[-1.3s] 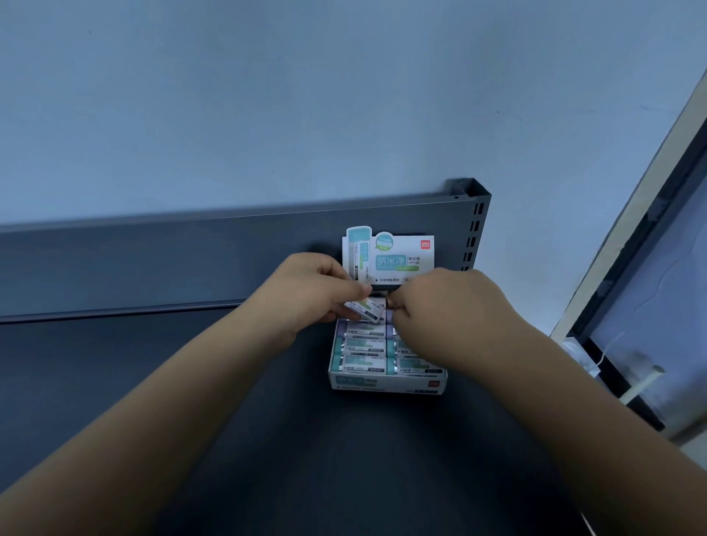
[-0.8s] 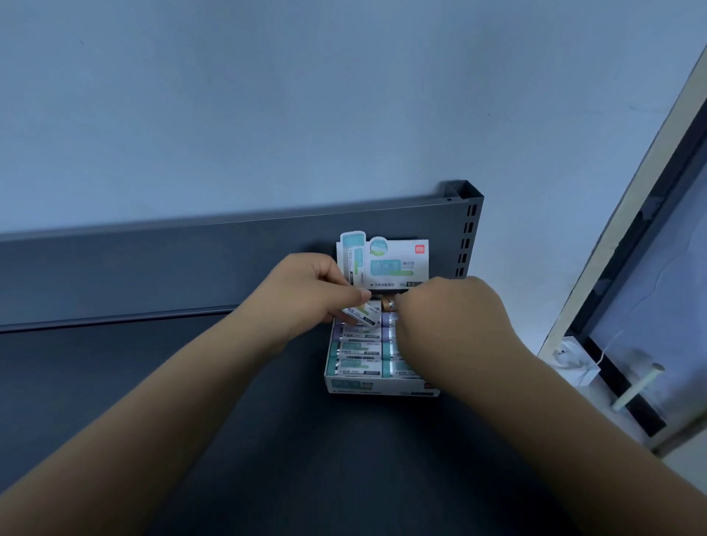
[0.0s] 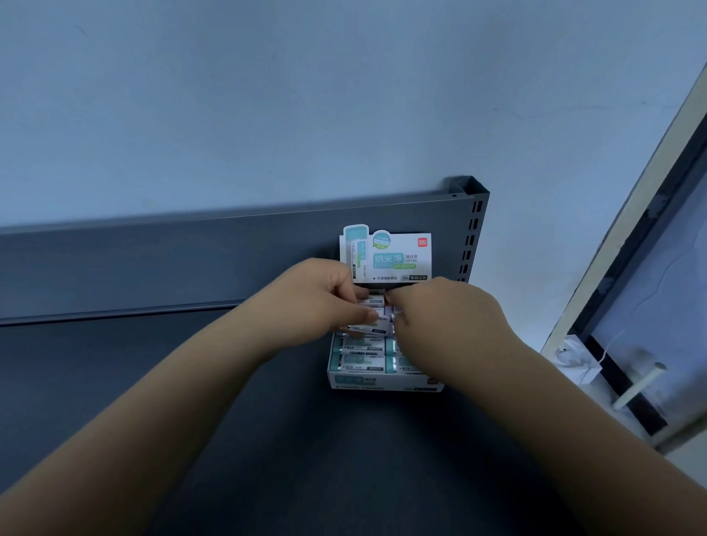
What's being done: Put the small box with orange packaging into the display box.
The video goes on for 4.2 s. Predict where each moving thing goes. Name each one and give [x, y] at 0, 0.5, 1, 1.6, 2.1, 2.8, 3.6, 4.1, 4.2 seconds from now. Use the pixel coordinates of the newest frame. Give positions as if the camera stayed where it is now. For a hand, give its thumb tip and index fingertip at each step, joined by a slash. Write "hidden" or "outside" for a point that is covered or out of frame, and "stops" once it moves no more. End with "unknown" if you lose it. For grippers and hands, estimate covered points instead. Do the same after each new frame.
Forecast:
small orange and white eraser box: [366, 325] [356, 324] [345, 316] [360, 323] [348, 327] [319, 325] [312, 322] [360, 283] [369, 282]
left hand: [371, 321]/[346, 322] [370, 311]/[335, 311] [365, 306]/[334, 305] [367, 318]/[340, 313] [360, 320]/[344, 310] [333, 316]/[363, 293] [325, 319]/[356, 302] [365, 277]/[374, 269] [371, 274]/[377, 267]
right hand: [401, 305]/[395, 312] [391, 289]/[397, 301] [407, 271]/[425, 257] [410, 269]/[397, 267] [383, 290]/[381, 281] [385, 289]/[382, 291] [389, 284]/[395, 287] [389, 282]/[382, 282] [391, 283]/[386, 279]

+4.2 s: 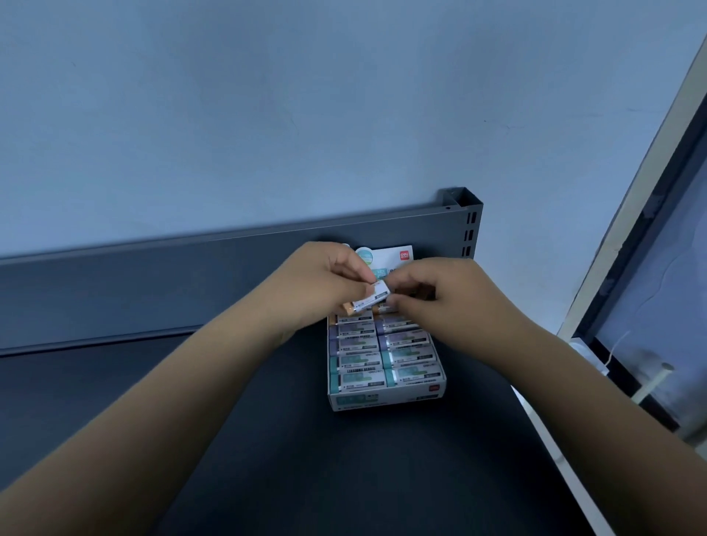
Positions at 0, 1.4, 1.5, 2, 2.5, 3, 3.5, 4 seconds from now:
small orange and white eraser box: [367, 298] [393, 307] stops
left hand: [368, 291]/[373, 283] [337, 299]/[330, 297] [337, 299]/[329, 296] [333, 304]/[322, 285] [328, 295]/[325, 289] [329, 299]/[333, 295] [324, 290]/[330, 295] [326, 293]/[326, 298]
right hand: [389, 299]/[383, 295] [420, 300]/[421, 313] [418, 301]/[412, 313] [408, 306]/[415, 301] [409, 288]/[422, 276] [414, 288]/[410, 293] [412, 281]/[406, 283] [413, 287]/[412, 283]

